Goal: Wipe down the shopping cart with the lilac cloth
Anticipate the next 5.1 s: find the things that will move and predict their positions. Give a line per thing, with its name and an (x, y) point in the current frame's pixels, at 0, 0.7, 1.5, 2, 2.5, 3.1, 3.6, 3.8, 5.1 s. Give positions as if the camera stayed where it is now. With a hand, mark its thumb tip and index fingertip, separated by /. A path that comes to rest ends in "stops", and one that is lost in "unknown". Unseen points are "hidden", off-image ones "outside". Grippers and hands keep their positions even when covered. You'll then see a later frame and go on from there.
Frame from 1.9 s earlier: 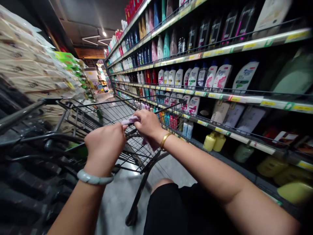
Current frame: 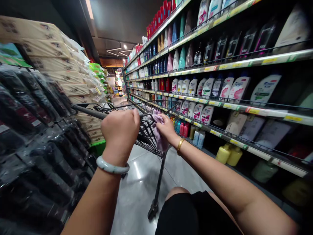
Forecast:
black wire shopping cart: (142, 134) (136, 123) (147, 123) (153, 125) (158, 125) (169, 133) (167, 130) (165, 129) (169, 122)
lilac cloth: (159, 131) (175, 123) (188, 116) (178, 104) (191, 114) (178, 121) (179, 123) (183, 120) (146, 128)
left hand: (136, 110)/(131, 119) (165, 103)/(161, 101) (136, 105)/(132, 111) (156, 106)/(151, 110) (154, 108)/(144, 116) (169, 110)/(161, 114) unknown
right hand: (156, 122)/(153, 116) (168, 107)/(165, 104) (170, 105)/(170, 104) (172, 94)/(173, 85) (177, 98)/(180, 104) (168, 116)/(167, 103) (176, 107)/(175, 104) (178, 104)/(178, 103) (154, 130)/(153, 123)

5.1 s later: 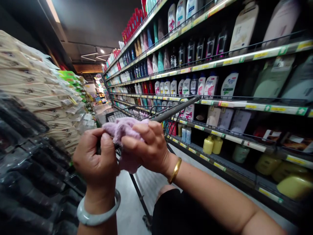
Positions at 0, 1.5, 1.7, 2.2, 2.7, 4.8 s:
black wire shopping cart: (147, 127) (132, 138) (129, 138) (131, 135) (134, 132) hidden
lilac cloth: (125, 137) (145, 120) (146, 119) (165, 107) (174, 106) (136, 148)
right hand: (134, 137)/(131, 131) (138, 117)/(139, 116) (141, 115)/(140, 114) (163, 107)/(160, 106) (177, 106)/(174, 105) (130, 150)/(127, 149)

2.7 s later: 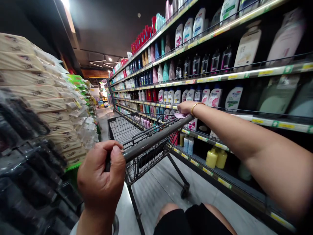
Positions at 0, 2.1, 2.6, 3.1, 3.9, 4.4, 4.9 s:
black wire shopping cart: (144, 144) hidden hidden (164, 138) (158, 140) (162, 142) (163, 141)
lilac cloth: (180, 116) (140, 158) (151, 147) (156, 138) (160, 141) (166, 136) (172, 133)
right hand: (183, 116)/(180, 114) (133, 161)/(131, 160) (151, 145)/(148, 143) (156, 142)/(153, 139) (163, 141)/(162, 138) (168, 137)/(167, 133) (175, 134)/(174, 130)

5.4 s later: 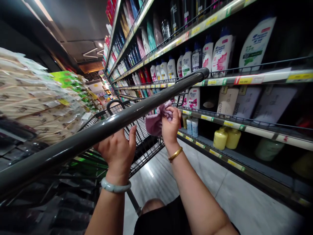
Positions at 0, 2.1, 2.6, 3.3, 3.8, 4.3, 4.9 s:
black wire shopping cart: (137, 134) (141, 122) (138, 122) (131, 120) (127, 137) (128, 156) (118, 154)
lilac cloth: (157, 119) (146, 133) (139, 144) (150, 159) (173, 173) (192, 196) (208, 164)
left hand: (134, 127)/(123, 127) (143, 149)/(144, 154) unknown
right hand: (163, 116)/(166, 112) (142, 139)/(144, 134) (136, 147)/(140, 142) (148, 152)/(153, 147) (170, 163)/(176, 155) (199, 189)/(212, 180) (207, 171)/(192, 172)

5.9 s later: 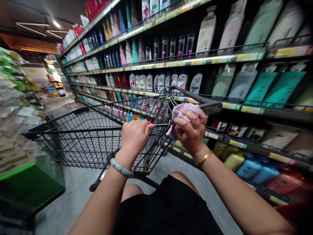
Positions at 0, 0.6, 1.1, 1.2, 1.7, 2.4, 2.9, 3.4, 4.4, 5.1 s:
black wire shopping cart: (115, 137) (119, 131) (116, 130) (114, 131) (111, 136) (109, 130) (118, 123) (121, 121) (105, 137) (102, 137)
lilac cloth: (181, 116) (182, 112) (186, 113) (181, 116) (184, 123) (175, 111) (161, 117) (155, 113) (145, 117) (149, 117)
left hand: (154, 124)/(146, 131) (157, 121)/(148, 129) (152, 123)/(146, 128) (144, 124)/(138, 129) (135, 131)/(127, 140) (132, 125)/(126, 132) (133, 120)/(128, 127) (134, 118)/(130, 123) (125, 120)/(125, 121) (125, 121)/(126, 122)
right hand: (177, 124)/(173, 122) (175, 122)/(171, 120) (180, 121)/(178, 120) (178, 124)/(174, 123) (176, 131)/(172, 132) (168, 118)/(165, 118) (159, 121)/(156, 121) (151, 120)/(148, 120) (146, 121)/(143, 116) (149, 121)/(147, 117)

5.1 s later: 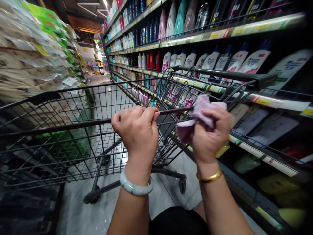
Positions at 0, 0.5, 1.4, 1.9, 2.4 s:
black wire shopping cart: (117, 131) (122, 131) (129, 128) (124, 126) (135, 121)
lilac cloth: (200, 115) (197, 119) (191, 118) (172, 121) (186, 118)
left hand: (157, 111)/(158, 113) (162, 111)/(164, 109) (139, 113)/(140, 118) (146, 112)/(148, 117) (154, 124)/(161, 112)
right hand: (197, 121)/(197, 114) (197, 120)/(196, 116) (190, 122)/(193, 111) (173, 124)/(170, 116) (187, 121)/(188, 109)

